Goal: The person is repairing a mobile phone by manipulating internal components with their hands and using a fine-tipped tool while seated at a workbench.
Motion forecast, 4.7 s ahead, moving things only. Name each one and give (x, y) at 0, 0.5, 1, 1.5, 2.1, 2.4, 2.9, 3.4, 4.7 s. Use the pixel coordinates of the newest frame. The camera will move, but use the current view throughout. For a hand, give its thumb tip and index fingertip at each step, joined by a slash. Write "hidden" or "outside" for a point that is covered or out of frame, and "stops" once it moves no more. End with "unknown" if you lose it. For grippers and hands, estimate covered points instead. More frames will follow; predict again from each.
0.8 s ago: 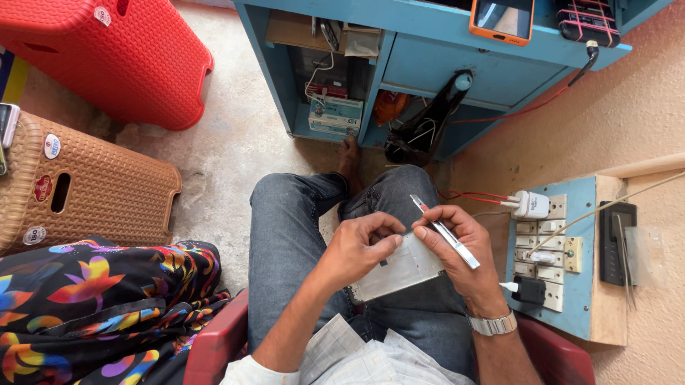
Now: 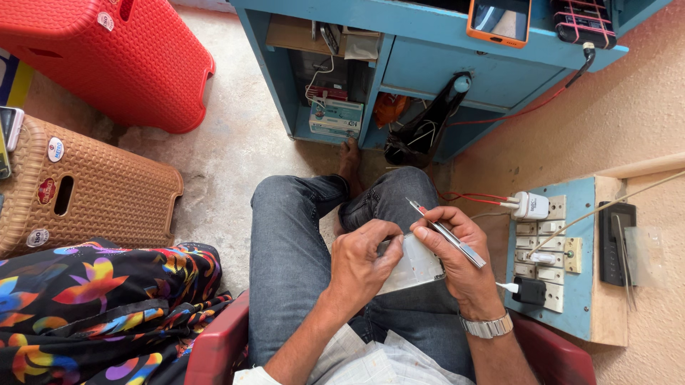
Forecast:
silver phone panel: (405, 265) (396, 266) (394, 265) (396, 265) (397, 265) (397, 260) (382, 249) stops
metal tweezers: (446, 233) (450, 231) (451, 233) (451, 229) (451, 229) (454, 226) (413, 260) (410, 260) (416, 255)
left hand: (401, 237)/(399, 234) (367, 225)/(363, 229) (373, 236)/(376, 240) (377, 257)/(376, 221) (381, 252)/(386, 238) (380, 249)/(385, 233) (374, 239)/(378, 225) stops
right hand: (422, 230)/(425, 216) (425, 228)/(429, 213) (425, 227)/(427, 213) (426, 225)/(428, 212) (426, 225)/(428, 212) (434, 219)/(435, 205) (397, 250)/(396, 237) (394, 252)/(392, 238) (400, 246)/(398, 234)

